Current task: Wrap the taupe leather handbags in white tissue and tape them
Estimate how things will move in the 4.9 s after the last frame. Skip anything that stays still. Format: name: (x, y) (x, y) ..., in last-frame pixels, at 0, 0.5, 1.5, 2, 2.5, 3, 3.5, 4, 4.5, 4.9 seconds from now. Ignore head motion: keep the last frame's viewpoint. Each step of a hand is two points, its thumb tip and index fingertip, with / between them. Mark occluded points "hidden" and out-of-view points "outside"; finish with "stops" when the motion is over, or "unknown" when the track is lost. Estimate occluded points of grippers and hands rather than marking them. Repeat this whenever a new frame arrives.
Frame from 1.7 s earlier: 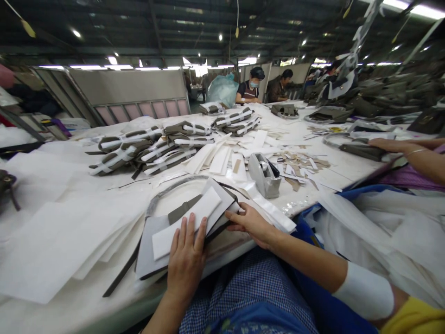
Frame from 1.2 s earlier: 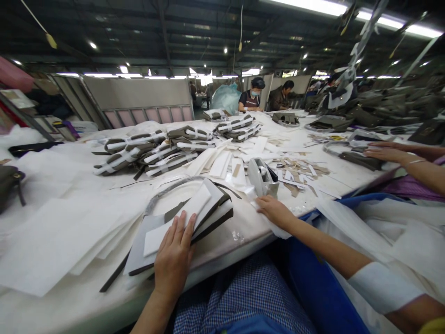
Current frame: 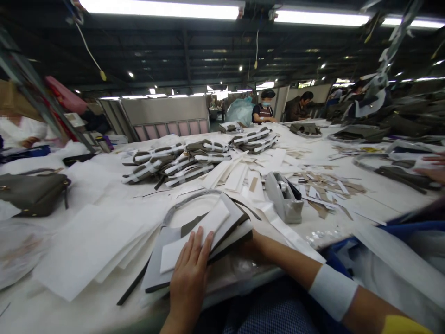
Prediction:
long white tissue strip: (264, 256) (262, 260) (254, 279) (254, 283) (254, 283) (254, 277) (221, 205) (221, 194) (236, 231) (235, 237)
left hand: (200, 260)/(210, 234) (199, 261)/(214, 237) (201, 256)/(214, 233) (208, 259)/(220, 240) (229, 260)/(228, 234) (228, 255)/(229, 236) (228, 256)/(228, 235) (229, 257)/(229, 236) (227, 257)/(228, 236) (228, 258)/(233, 236)

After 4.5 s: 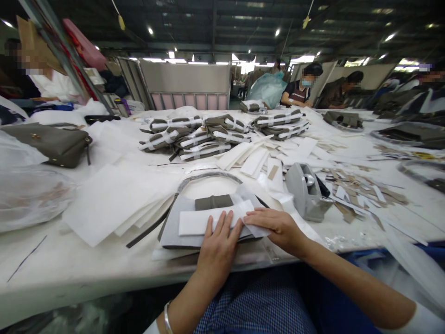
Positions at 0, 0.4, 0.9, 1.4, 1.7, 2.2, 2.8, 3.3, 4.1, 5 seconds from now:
long white tissue strip: (252, 217) (250, 223) (251, 216) (250, 212) (250, 211) (251, 213) (251, 213) (253, 215) (245, 208) (248, 214)
left hand: (238, 239)/(242, 220) (239, 241)/(248, 222) (238, 242)/(246, 221) (251, 234)/(249, 220) (246, 235)/(253, 223) (246, 235)/(254, 223) (245, 234)/(253, 223) (245, 237)/(254, 225) (244, 238)/(250, 229) (242, 239)/(250, 230)
right hand: (264, 225)/(245, 222) (261, 246)/(248, 238) (254, 233)/(244, 216) (255, 235)/(247, 219) (263, 241)/(256, 219) (270, 258)/(259, 251) (265, 271)/(258, 276) (270, 258)/(263, 259) (244, 217)/(245, 219) (321, 182)/(318, 190)

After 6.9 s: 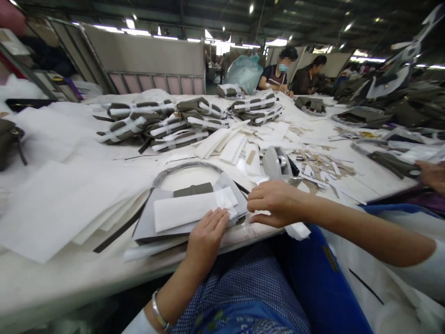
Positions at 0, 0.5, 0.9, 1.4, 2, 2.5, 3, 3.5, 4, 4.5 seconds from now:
taupe handbag with white padding: (193, 210) (191, 210) (190, 210) (191, 209) (194, 206) (194, 206) (194, 208) (195, 207) (204, 201) (200, 196)
long white tissue strip: (226, 199) (222, 197) (220, 193) (223, 203) (227, 201) (224, 197) (225, 196) (227, 197) (232, 191) (223, 178)
piece of clear tape: (249, 215) (229, 211) (226, 208) (224, 207) (228, 208) (228, 205) (230, 209) (229, 217) (236, 200) (226, 190)
left hand: (224, 224)/(231, 215) (224, 224)/(229, 215) (231, 223)/(231, 215) (229, 219)/(228, 217) (228, 218)/(228, 221) (229, 219)/(227, 208) (228, 222)/(229, 211) (221, 226)/(226, 210) (188, 230)/(197, 213) (187, 232)/(185, 212)
right hand: (251, 220)/(257, 215) (231, 217)/(233, 208) (231, 213)/(230, 206) (227, 205)/(226, 205) (217, 201)/(216, 189) (217, 200)/(207, 179) (218, 194)/(211, 183) (233, 221)/(224, 205) (241, 225)/(234, 218) (226, 232)/(226, 223)

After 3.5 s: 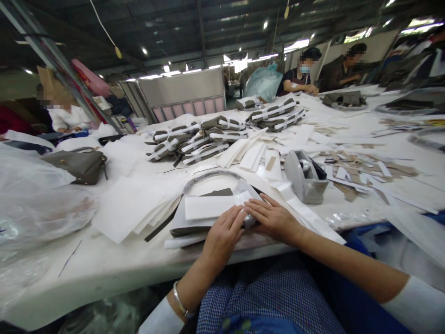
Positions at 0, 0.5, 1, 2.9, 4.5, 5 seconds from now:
taupe handbag with white padding: (217, 209) (225, 204) (221, 199) (208, 182) (225, 212) (230, 210)
long white tissue strip: (245, 200) (249, 195) (240, 183) (224, 157) (250, 191) (254, 194)
long white tissue strip: (306, 213) (306, 213) (306, 213) (224, 245) hidden (201, 199)
piece of clear tape: (248, 219) (254, 203) (244, 194) hidden hidden hidden
left hand: (241, 226)/(244, 212) (212, 229)/(218, 214) (211, 231)/(209, 212) (198, 211)/(189, 195) (222, 237)/(232, 226) (223, 238)/(231, 225)
right hand: (253, 224)/(243, 208) (259, 226)/(253, 220) (243, 230)/(244, 223) (204, 211)/(198, 201) unknown

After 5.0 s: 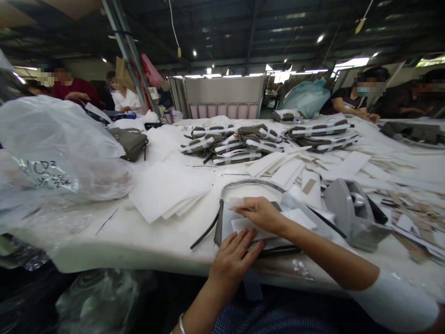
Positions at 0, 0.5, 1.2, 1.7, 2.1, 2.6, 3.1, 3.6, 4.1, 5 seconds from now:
long white tissue strip: (239, 206) (243, 227) (241, 227) (244, 229) (248, 231) (250, 229) (251, 230) (249, 232) (253, 245) (246, 230)
left hand: (252, 253)/(263, 243) (249, 256)/(247, 241) (244, 254)/(252, 239) (248, 255)/(254, 240) (255, 262)/(252, 238) (246, 252)/(252, 237) (251, 258)/(256, 237) (246, 252)/(257, 239) (244, 252)/(257, 241) (241, 250)/(247, 245)
right hand: (235, 210)/(230, 210) (253, 237)/(240, 238) (250, 227)/(241, 221) (248, 223)/(241, 220) (259, 255)/(253, 239) (264, 257)/(260, 260) (263, 263)/(258, 263) (259, 285)/(247, 278) (267, 297)/(257, 295) (247, 231)/(250, 234)

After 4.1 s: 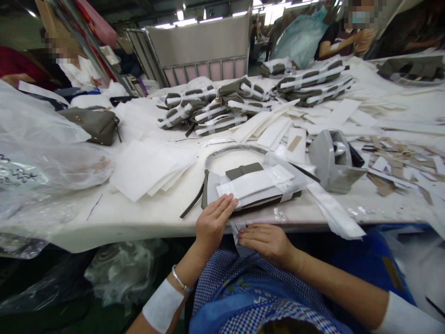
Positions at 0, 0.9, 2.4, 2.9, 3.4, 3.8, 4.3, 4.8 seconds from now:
taupe handbag with white padding: (250, 186) (247, 185) (247, 185) (248, 186) (247, 187) (246, 185) (241, 185) (235, 185)
long white tissue strip: (280, 177) (276, 174) (280, 174) (282, 176) (281, 176) (277, 175) (270, 164) (260, 160)
long white tissue strip: (229, 204) (227, 193) (227, 193) (229, 193) (229, 193) (227, 194) (227, 193) (222, 191)
piece of clear tape: hidden hidden (337, 159) (369, 202) (368, 209) (334, 213) (235, 198) (228, 201)
left hand: (228, 212)/(238, 201) (225, 210)/(230, 205) (226, 211)/(231, 201) (227, 211)/(232, 200) (226, 209)/(230, 198) (226, 209)/(229, 197) (223, 210)/(227, 196) (224, 209)/(225, 196)
right hand: (248, 243)/(239, 243) (230, 194)/(232, 196) (349, 146)/(342, 150) (385, 178)/(376, 179) (366, 194)/(367, 194) (340, 209)/(334, 206) (240, 208)/(248, 200) (232, 206)/(235, 197)

